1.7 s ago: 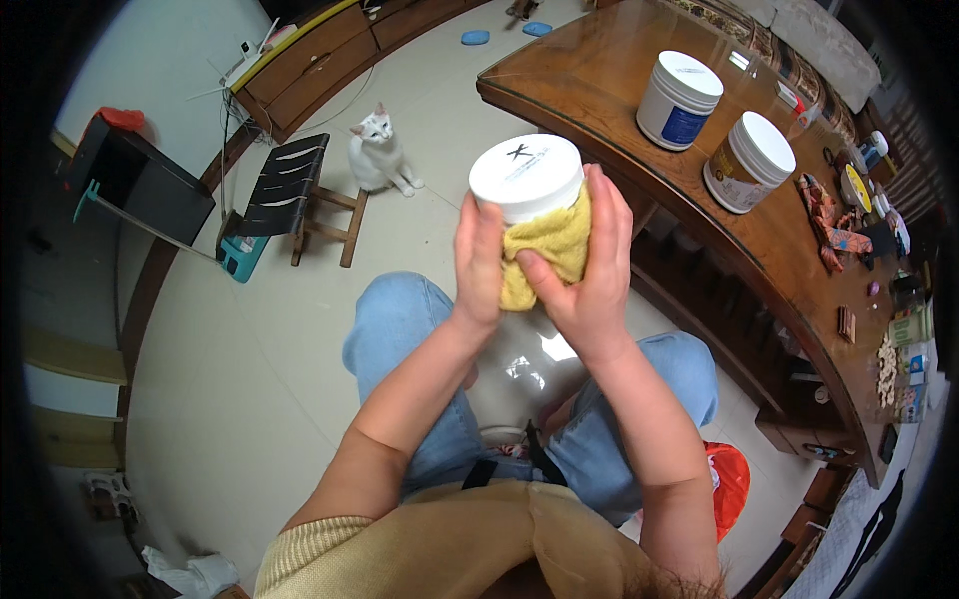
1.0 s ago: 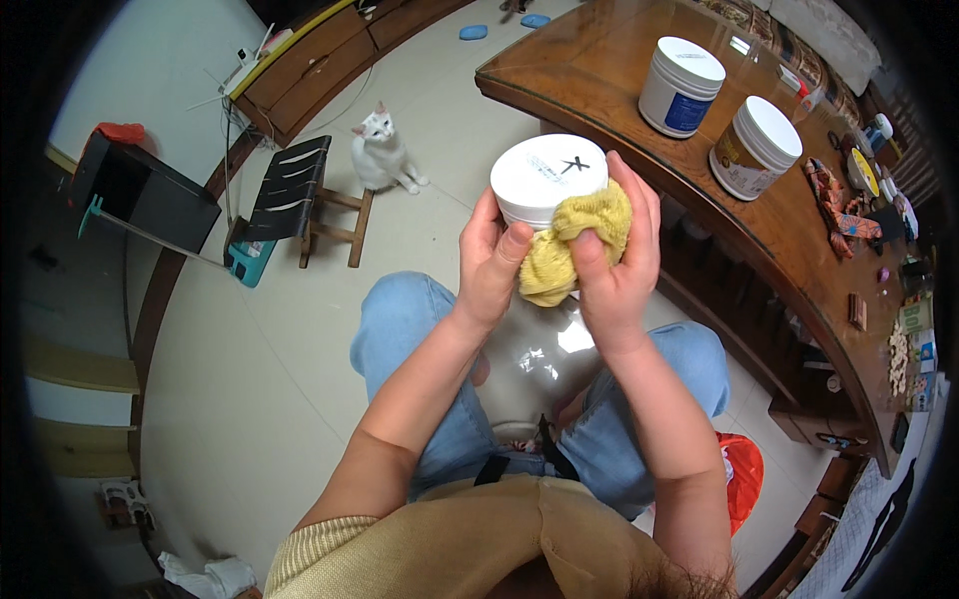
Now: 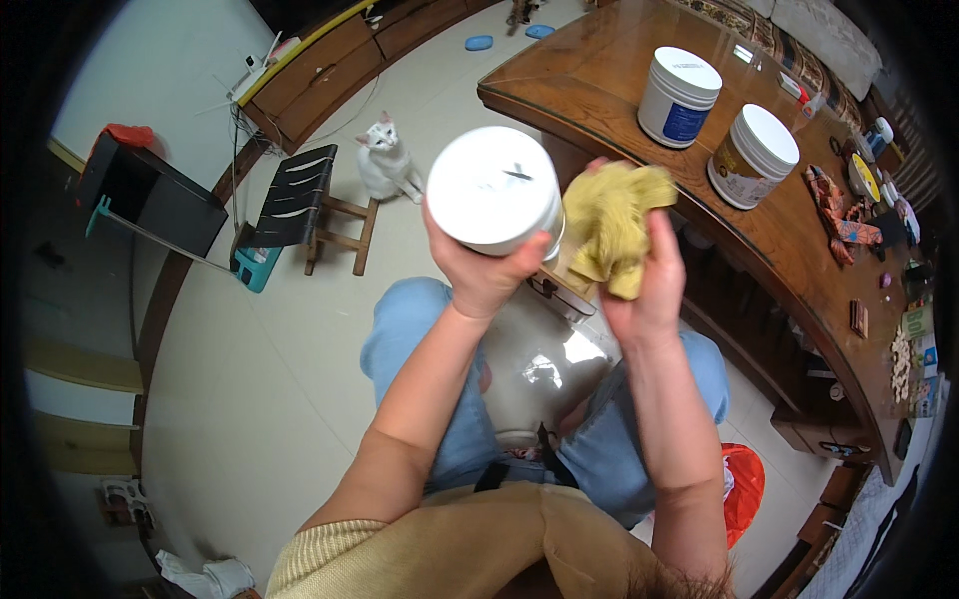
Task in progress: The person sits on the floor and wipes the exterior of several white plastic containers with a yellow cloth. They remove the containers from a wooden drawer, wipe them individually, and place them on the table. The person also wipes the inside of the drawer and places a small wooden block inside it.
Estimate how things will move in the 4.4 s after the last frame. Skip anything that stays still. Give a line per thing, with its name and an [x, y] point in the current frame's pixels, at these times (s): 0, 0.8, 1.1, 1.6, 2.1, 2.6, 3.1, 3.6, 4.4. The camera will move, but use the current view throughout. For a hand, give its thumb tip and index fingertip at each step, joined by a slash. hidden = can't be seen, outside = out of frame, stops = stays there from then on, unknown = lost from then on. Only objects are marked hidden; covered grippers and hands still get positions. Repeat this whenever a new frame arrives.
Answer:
yellow cloth: [616, 220] [736, 279] [710, 277] [738, 305] [722, 301] [712, 313] [705, 312] [687, 301] [672, 293]
white tub with orange label and marked lid: [496, 195] [588, 76] [610, 96] stops
left hand: [545, 235]/[459, 166] [602, 69]/[556, 49] [595, 73]/[559, 53] [597, 237]/[594, 217] [596, 246]/[587, 224] [620, 233]/[607, 201] [609, 250]/[580, 215] [603, 264]/[572, 224] [594, 273]/[575, 222]
right hand: [662, 203]/[626, 166] [770, 259]/[749, 229] [736, 247]/[710, 226] [762, 275]/[730, 258] [752, 273]/[718, 261] [739, 284]/[712, 276] [731, 280]/[706, 274] [708, 271]/[683, 255] [684, 269]/[673, 253]

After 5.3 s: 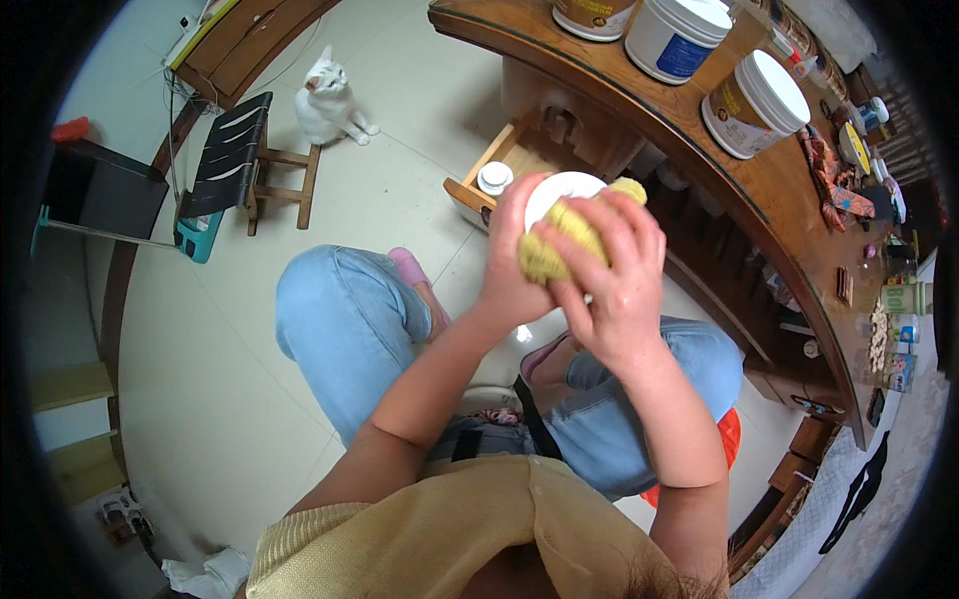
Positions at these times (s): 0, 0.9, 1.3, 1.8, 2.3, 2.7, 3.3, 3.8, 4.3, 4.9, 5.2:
yellow cloth: [569, 237] [600, 229] [610, 242] [575, 262] [603, 257] [619, 257] [620, 260] [657, 309] [813, 335] [769, 305] [758, 289]
white tub with teal label: [563, 207] [553, 236] [560, 236] [525, 221] [538, 249] [561, 258] [569, 248] [710, 208] [817, 186] [826, 173] [826, 173]
left hand: [587, 262]/[541, 180] [578, 272]/[535, 181] [581, 281]/[548, 187] [517, 227]/[509, 169] [477, 203]/[504, 169] [532, 250]/[546, 204] [557, 269]/[549, 198] [700, 285]/[635, 142] [801, 223]/[788, 139] [577, 217]/[578, 196] [564, 186]/[539, 148]
right hand: [565, 281]/[552, 231] [588, 257]/[587, 213] [607, 255]/[605, 218] [579, 274]/[588, 241] [602, 218]/[591, 182] [619, 215]/[604, 191] [623, 225]/[619, 182] [710, 240]/[668, 206] [848, 342]/[853, 297] [811, 287]/[784, 233] [805, 272]/[760, 216]

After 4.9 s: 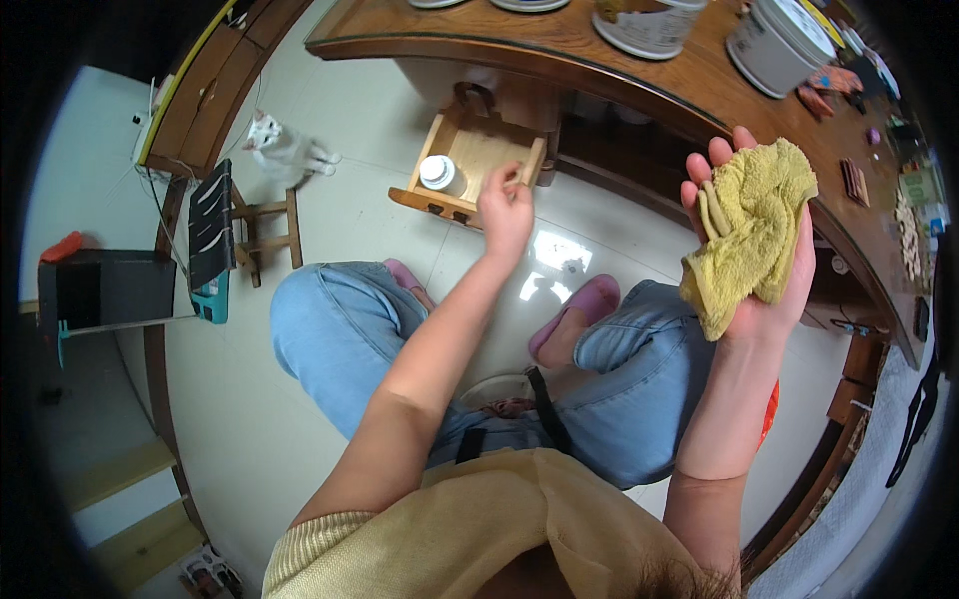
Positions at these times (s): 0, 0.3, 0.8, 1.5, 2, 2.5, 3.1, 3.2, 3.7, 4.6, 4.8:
yellow cloth: [748, 229] [720, 214] [712, 205] [676, 230] [653, 217] [443, 272] [455, 250] [485, 220] [310, 123] [307, 124] [315, 135]
white tub with green label: hidden hidden hidden [511, 149] [489, 161] [447, 217] [418, 270] [415, 272] [285, 222] [327, 141] [325, 146]
left hand: [526, 186]/[522, 164] [521, 156]/[484, 127] [533, 109]/[516, 98] [516, 175]/[479, 134] [512, 184]/[469, 134] [512, 282]/[369, 183] [481, 300]/[325, 224] [475, 300]/[316, 224] [392, 290]/[215, 184] [376, 166]/[305, 107] [373, 177]/[303, 110]
right hand: [800, 192]/[740, 131] [781, 174]/[696, 119] [761, 165]/[697, 133] [749, 182]/[645, 142] [700, 165]/[624, 135] [472, 303]/[429, 256] [466, 275]/[446, 235] [468, 236]/[466, 189] [297, 155]/[303, 85] [311, 191]/[294, 92] [328, 211]/[295, 106]

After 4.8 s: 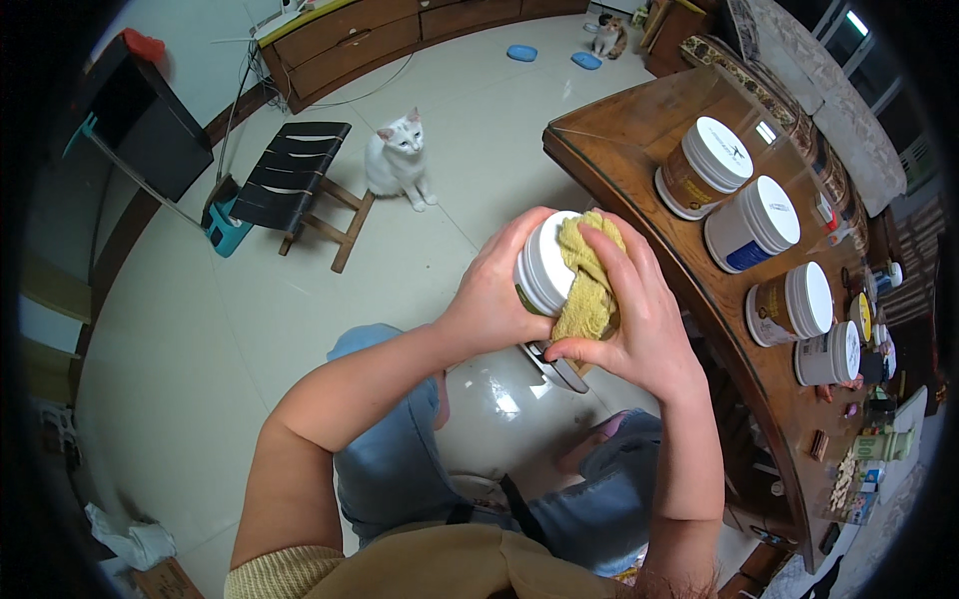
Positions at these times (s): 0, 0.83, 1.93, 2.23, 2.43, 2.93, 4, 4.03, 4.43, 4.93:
yellow cloth: [589, 282] [622, 285] [626, 303] [583, 333] [597, 366] [624, 330] [586, 330] [594, 321] [570, 344] [590, 281]
white tub with green label: [547, 264] [571, 298] [552, 297] [553, 334] [552, 317] [559, 326] [549, 350] [548, 343] [543, 345] [527, 281]
left hand: [570, 322]/[548, 213] [558, 337]/[577, 242] [549, 361]/[557, 240] [556, 381]/[573, 274] [549, 377]/[561, 261] [549, 390]/[565, 264] [546, 404]/[569, 282] [546, 399]/[566, 275] [545, 385]/[561, 273] [533, 285]/[524, 232]
right hand: [551, 345]/[587, 237] [598, 286]/[622, 255] [609, 319]/[620, 284] [572, 343]/[583, 308] [576, 387]/[586, 344] [602, 341]/[614, 312] [569, 345]/[577, 312] [576, 331]/[585, 301] [553, 358]/[561, 320] [572, 289]/[585, 254]

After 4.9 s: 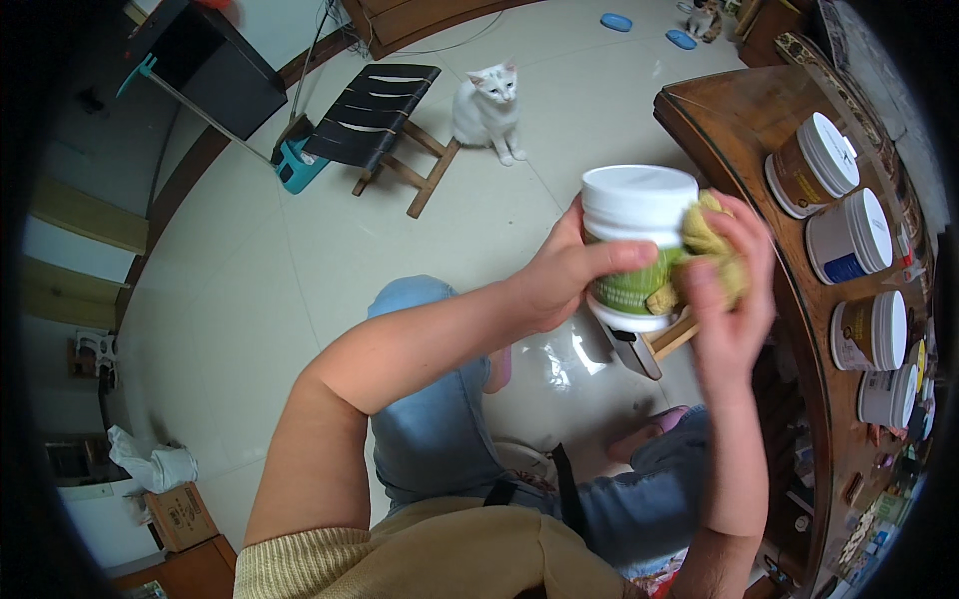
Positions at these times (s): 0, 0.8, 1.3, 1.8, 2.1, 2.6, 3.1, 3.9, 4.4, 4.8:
yellow cloth: [710, 258] [726, 276] [726, 272] [715, 293] [738, 284] [716, 294] [681, 286] [663, 319] [683, 305] [718, 314]
white tub with green label: [638, 246] [669, 233] [657, 258] [675, 234] [667, 263] [676, 224] [656, 182] [653, 166] [653, 294] [668, 286]
left hand: [650, 250]/[637, 193] [650, 211]/[636, 173] [664, 261]/[664, 204] [681, 257]/[670, 195] [657, 247]/[669, 210] [690, 287]/[670, 188] [656, 172]/[655, 143] [688, 238]/[617, 125] [657, 341]/[675, 243] [664, 344]/[673, 240]
right hand: [692, 263]/[709, 227] [741, 243]/[731, 205] [726, 249]/[709, 211] [690, 279]/[764, 237] [742, 251]/[712, 219] [710, 275]/[758, 229] [706, 238]/[671, 213] [697, 274]/[640, 262] [667, 320]/[685, 275] [703, 298]/[709, 265]

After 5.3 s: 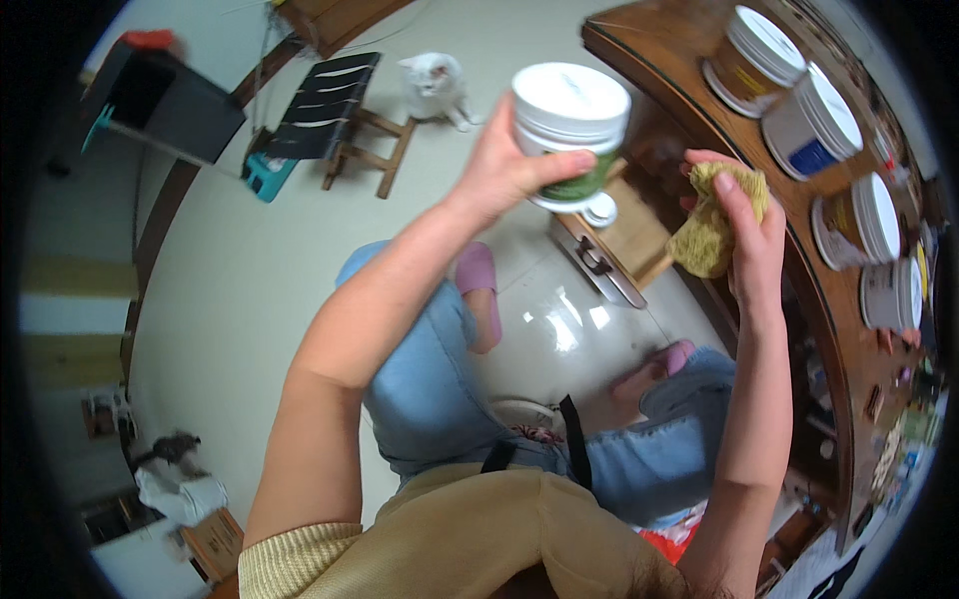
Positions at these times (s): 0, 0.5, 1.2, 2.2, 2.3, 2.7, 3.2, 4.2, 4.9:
yellow cloth: [718, 217] [796, 278] [805, 327] [825, 381] [830, 371] [795, 356] [738, 296] [741, 266] [719, 284]
white tub with green label: [568, 132] [619, 188] [652, 225] [873, 299] [878, 280] stops
small white bottle: [598, 211] [598, 211] [598, 211] [598, 211] [598, 211] [594, 209] [612, 224] [668, 54] hidden
left hand: [595, 171]/[558, 100] [625, 223]/[609, 152] [655, 256]/[638, 206] [855, 329]/[867, 258] [838, 322]/[848, 268] [597, 222]/[593, 190] [611, 238]/[610, 202] [626, 124]/[561, 86] [581, 271]/[562, 256]
right hand: [720, 172]/[695, 162] [807, 229]/[782, 229] [811, 303]/[796, 292] [838, 350]/[824, 340] [849, 333]/[835, 322] [797, 327]/[794, 313] [726, 281]/[737, 279] [728, 252]/[740, 259] [696, 268]/[714, 277]

